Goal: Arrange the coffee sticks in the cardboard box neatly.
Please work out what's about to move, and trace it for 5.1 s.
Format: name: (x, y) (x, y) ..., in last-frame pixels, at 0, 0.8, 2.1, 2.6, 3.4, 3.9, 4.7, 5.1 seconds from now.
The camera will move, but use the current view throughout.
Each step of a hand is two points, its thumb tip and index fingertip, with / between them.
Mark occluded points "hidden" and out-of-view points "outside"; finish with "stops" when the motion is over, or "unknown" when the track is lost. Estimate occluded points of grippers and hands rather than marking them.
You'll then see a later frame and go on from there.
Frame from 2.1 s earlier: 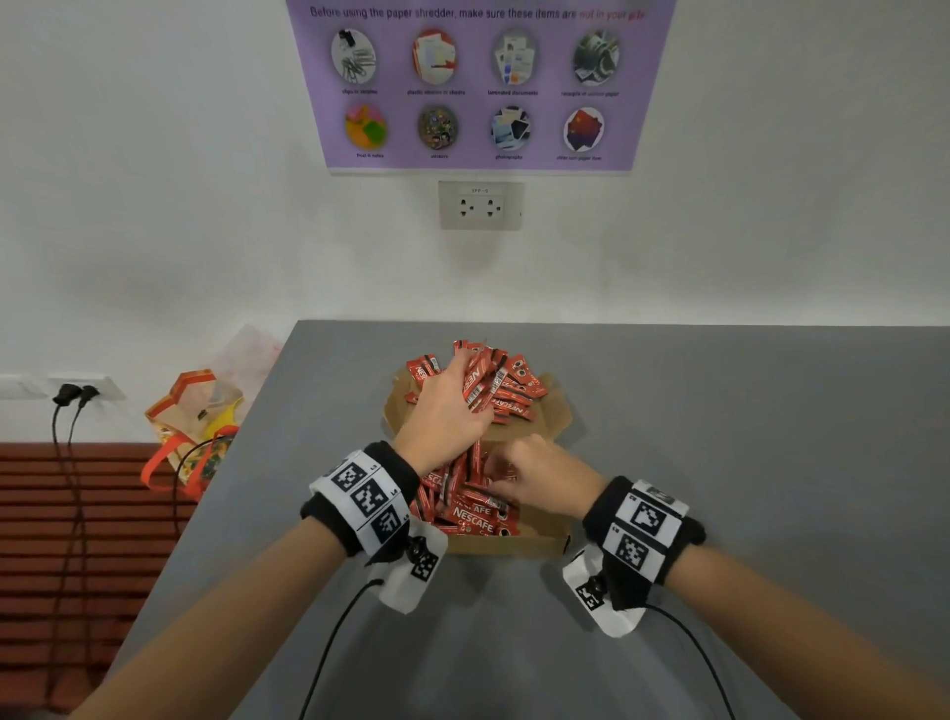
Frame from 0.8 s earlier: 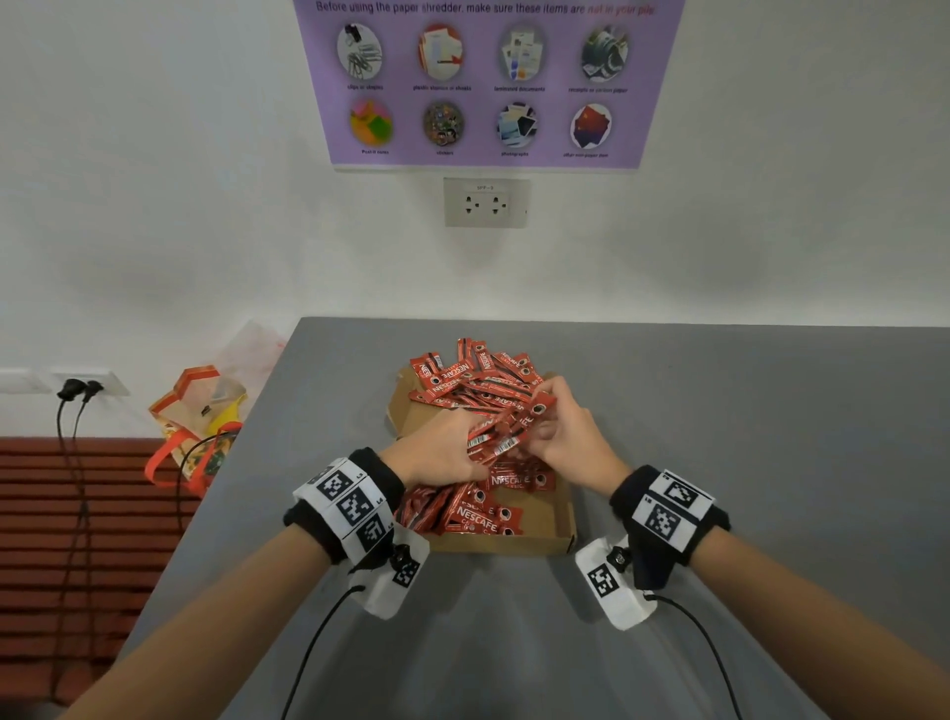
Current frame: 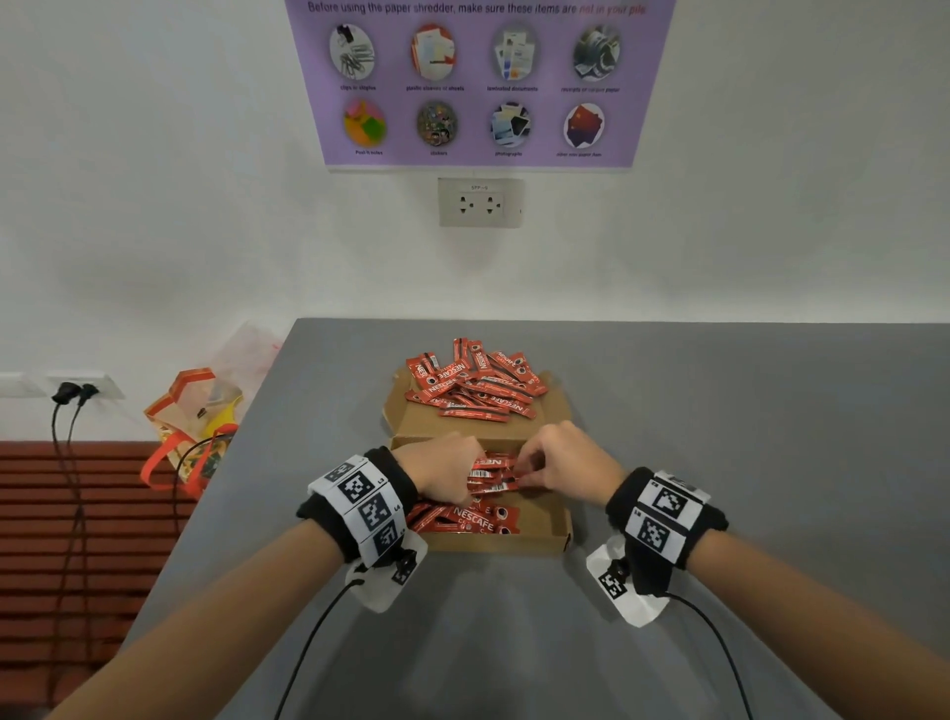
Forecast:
bunch of red coffee sticks: (484, 472) (485, 478) (445, 372) (431, 367) (457, 381) (486, 475) (488, 501) (491, 500)
red Nescafe coffee stick: hidden hidden (472, 428) (493, 429) (497, 414) (501, 465) hidden hidden
left hand: (471, 502)/(476, 484) (463, 523)/(479, 487) (468, 364)/(457, 355) (450, 370)/(446, 363) (483, 389)/(472, 366) (480, 496)/(491, 484) (473, 522)/(485, 508) (472, 524)/(486, 506)
right hand: (514, 481)/(513, 474) (515, 477)/(518, 469) (458, 429)/(463, 441) (493, 418)/(498, 428) (515, 409)/(497, 396) (515, 480)/(514, 475) (518, 482)/(520, 475) (527, 484)/(530, 483)

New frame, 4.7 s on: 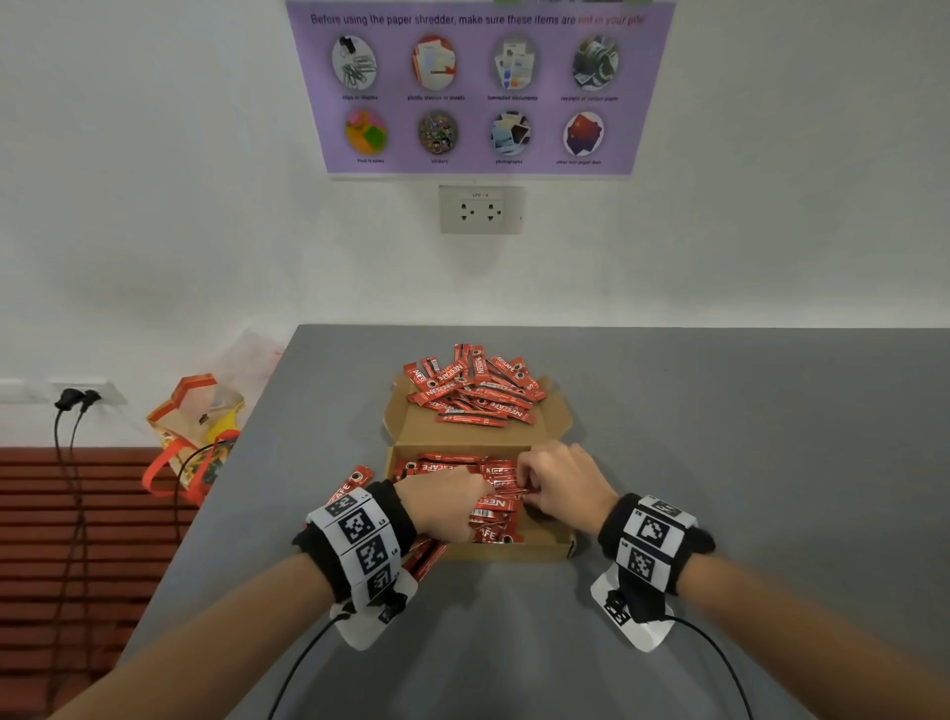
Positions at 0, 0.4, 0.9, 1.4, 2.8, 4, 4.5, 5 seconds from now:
bunch of red coffee sticks: (490, 508) (493, 506) (476, 440) (457, 383) (492, 516) (488, 511) stops
red Nescafe coffee stick: hidden hidden hidden (488, 440) (505, 498) (502, 501) stops
left hand: (475, 529)/(487, 515) (474, 531)/(488, 513) (478, 464)/(487, 446) (478, 379)/(463, 362) (467, 533)/(475, 528) (472, 536)/(473, 520) (475, 535)/(474, 516) (467, 539)/(472, 517)
right hand: (520, 488)/(521, 481) (528, 491)/(531, 490) (530, 492)/(534, 497) (478, 454)/(492, 454) (516, 499)/(517, 493) (516, 492)/(519, 498) (510, 488)/(506, 499) (503, 495)/(507, 490)

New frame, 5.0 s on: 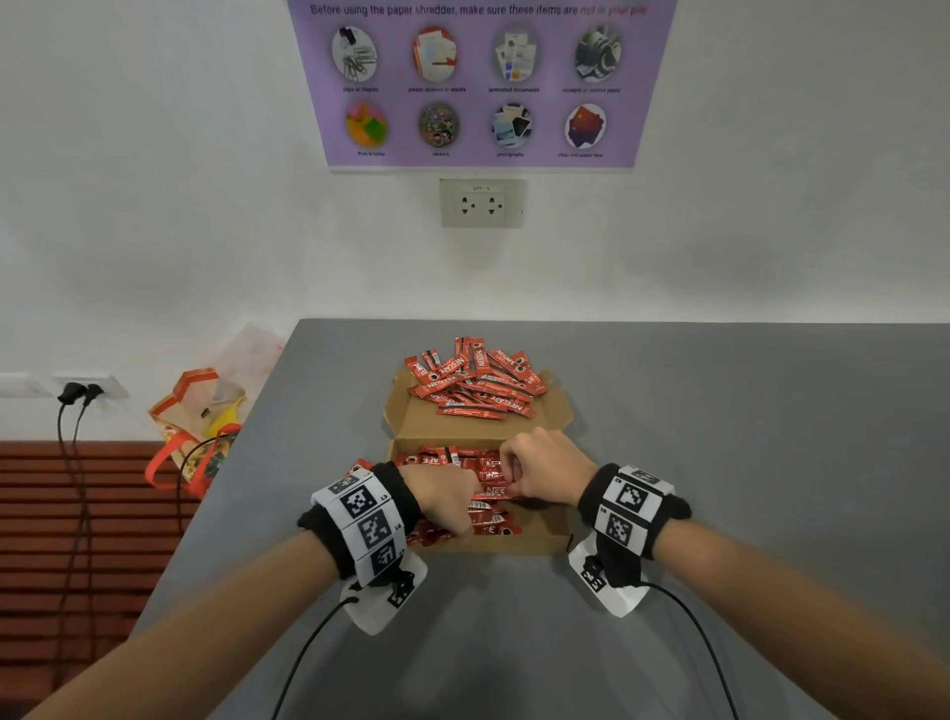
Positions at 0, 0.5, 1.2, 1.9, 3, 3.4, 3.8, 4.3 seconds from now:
bunch of red coffee sticks: (482, 508) (484, 507) (459, 379) (455, 382) (457, 407) (469, 414) (473, 483) (488, 486)
red Nescafe coffee stick: hidden hidden hidden hidden (506, 421) (523, 418) (503, 476) (503, 475)
left hand: (467, 532)/(472, 510) (474, 527)/(482, 508) (470, 405)/(467, 378) (466, 407)/(465, 385) (478, 424)/(471, 411) (489, 427)/(482, 420) (460, 515)/(453, 494) (481, 510)/(479, 501)
right hand: (503, 488)/(507, 483) (509, 489)/(514, 484) (473, 459)/(483, 464) (427, 486)/(456, 456) (513, 433)/(525, 395) (514, 435)/(512, 428) (522, 492)/(523, 484) (518, 483)/(523, 489)

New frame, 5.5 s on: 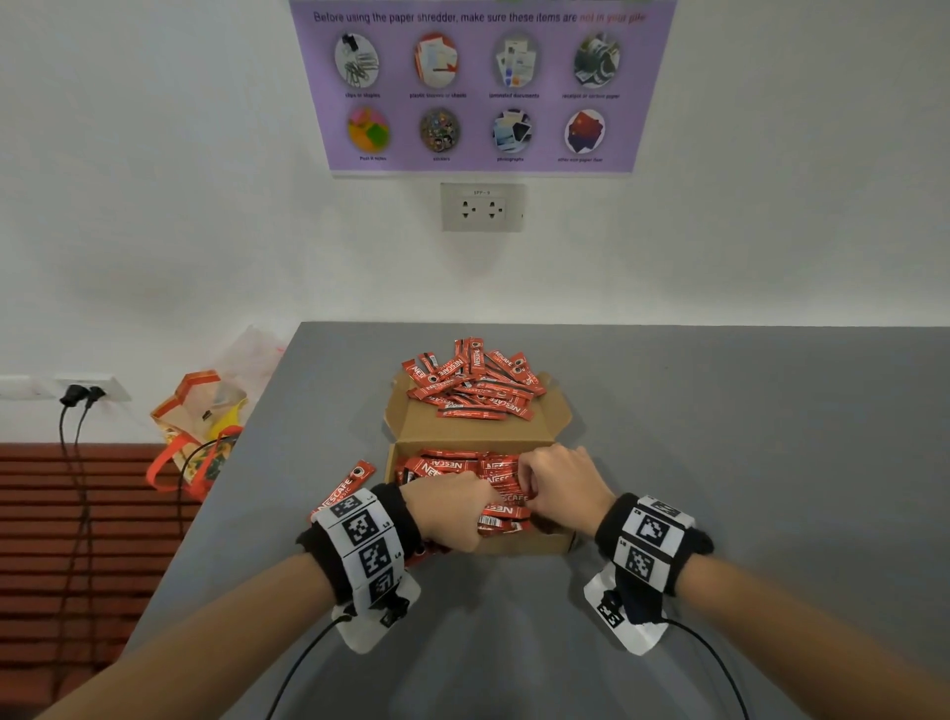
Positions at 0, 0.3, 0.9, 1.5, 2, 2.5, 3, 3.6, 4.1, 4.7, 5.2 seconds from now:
bunch of red coffee sticks: (496, 512) (498, 513) (497, 510) (458, 383) (465, 384) (467, 382) (449, 383) (458, 375) (451, 380) (485, 443) (498, 468)
red Nescafe coffee stick: hidden hidden hidden hidden hidden (482, 372) (500, 403) (497, 406) (492, 426) (505, 503) (507, 501)
left hand: (488, 544)/(494, 531) (476, 533)/(488, 523) (486, 532)/(498, 515) (481, 377)/(471, 368) (499, 391)/(478, 372) (500, 390)/(488, 376) (493, 374)/(471, 368) (486, 382)/(475, 369) (477, 399)/(469, 388) (495, 467)/(504, 447) (500, 501)/(494, 464)
right hand: (524, 492)/(529, 489) (532, 493)/(535, 490) (523, 497)/(532, 490) (462, 438)/(472, 429) (467, 431)/(479, 388) (487, 409)/(487, 410) (507, 430)/(520, 438) (499, 408)/(491, 388) (496, 428)/(490, 422) (525, 495)/(524, 499) (531, 487)/(534, 488)

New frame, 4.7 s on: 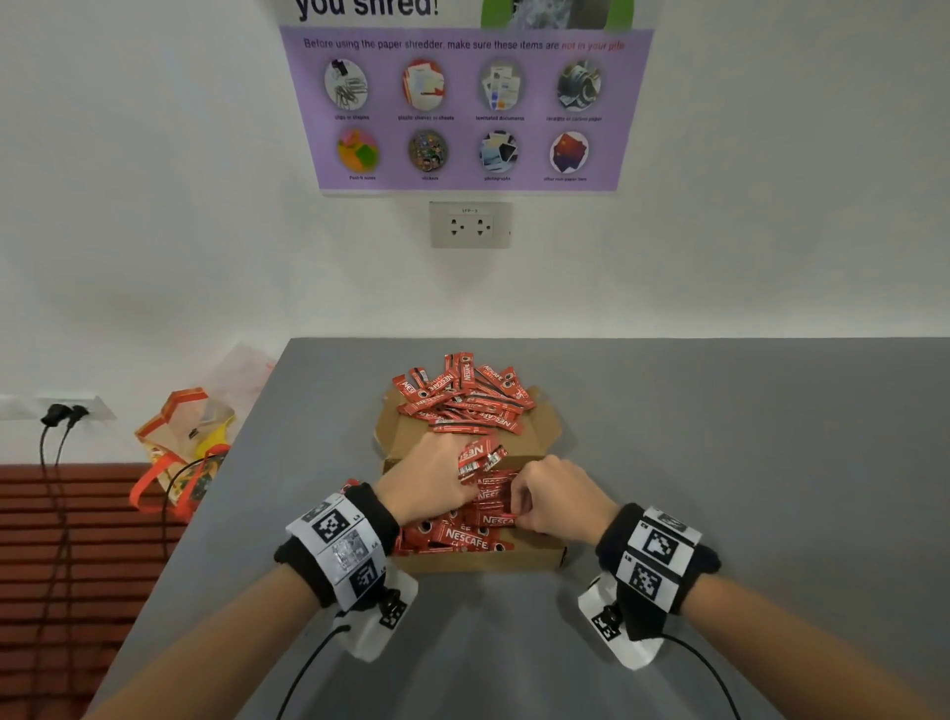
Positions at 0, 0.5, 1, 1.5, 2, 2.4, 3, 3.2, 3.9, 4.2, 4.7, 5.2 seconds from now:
bunch of red coffee sticks: (475, 459) (488, 483) (488, 485) (469, 424) (452, 397) (447, 397) (453, 419) (479, 450) (489, 485) stops
red Nescafe coffee stick: hidden hidden hidden hidden hidden (481, 433) (498, 506) (497, 524) stops
left hand: (486, 483)/(494, 462) (491, 517)/(484, 479) (486, 520)/(481, 481) (483, 441)/(476, 431) (476, 390)/(467, 384) (477, 397)/(465, 389) (483, 440)/(465, 419) (492, 481)/(491, 447) (496, 524)/(492, 478) (492, 527)/(490, 487) (491, 521)/(485, 491) (494, 527)/(490, 481)
right hand: (515, 511)/(515, 515) (521, 502)/(524, 504) (513, 509)/(520, 501) (492, 477)/(503, 466) (462, 444)/(479, 465) (487, 434)/(486, 458) (504, 505)/(505, 498) (507, 522)/(514, 517) (517, 515)/(525, 513) (511, 520)/(503, 528) (496, 534)/(476, 535) (527, 517)/(535, 504)

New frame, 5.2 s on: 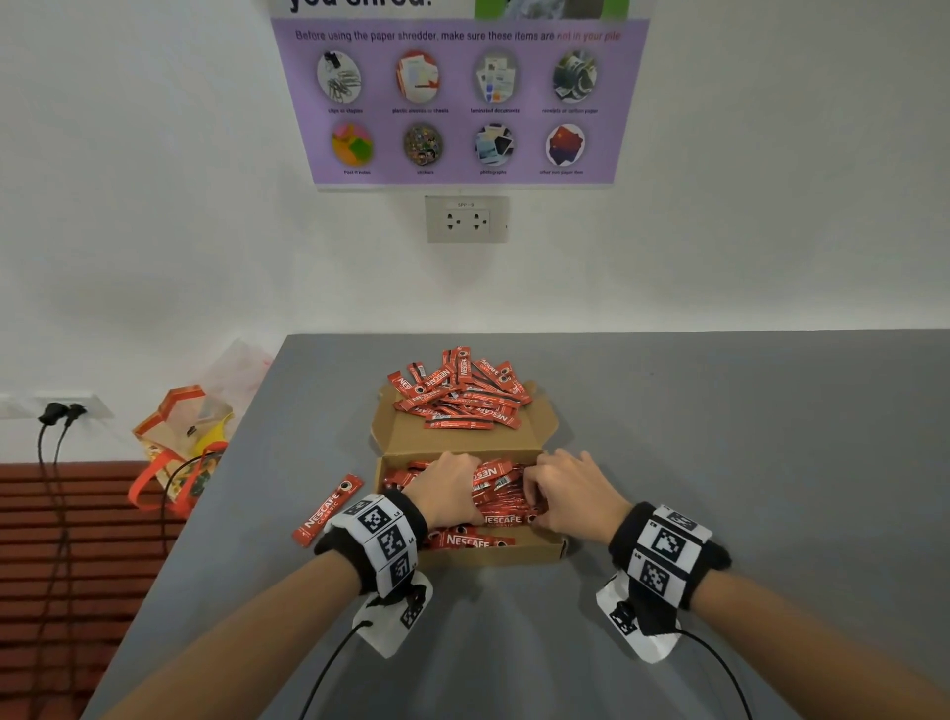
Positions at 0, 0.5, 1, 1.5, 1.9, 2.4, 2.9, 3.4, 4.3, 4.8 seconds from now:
bunch of red coffee sticks: (488, 481) (488, 481) (488, 481) (482, 456) (460, 385) (454, 387) (462, 399) (463, 430) (494, 484) (495, 485)
red Nescafe coffee stick: hidden hidden hidden hidden hidden (483, 430) (501, 438) (498, 467) (505, 522) (504, 523)
left hand: (492, 522)/(488, 476) (491, 527)/(486, 477) (492, 525)/(486, 474) (487, 486)/(485, 460) (489, 380)/(478, 381) (491, 388)/(477, 388) (496, 413)/(482, 397) (485, 459)/(476, 445) (490, 522)/(487, 504) (486, 528)/(485, 497)
right hand: (525, 511)/(533, 499) (523, 520)/(533, 502) (514, 509)/(529, 498) (509, 492)/(527, 492) (460, 449)/(464, 436) (481, 445)/(493, 461) (500, 455)/(494, 446) (514, 468)/(509, 459) (529, 524)/(531, 517) (517, 524)/(529, 493)

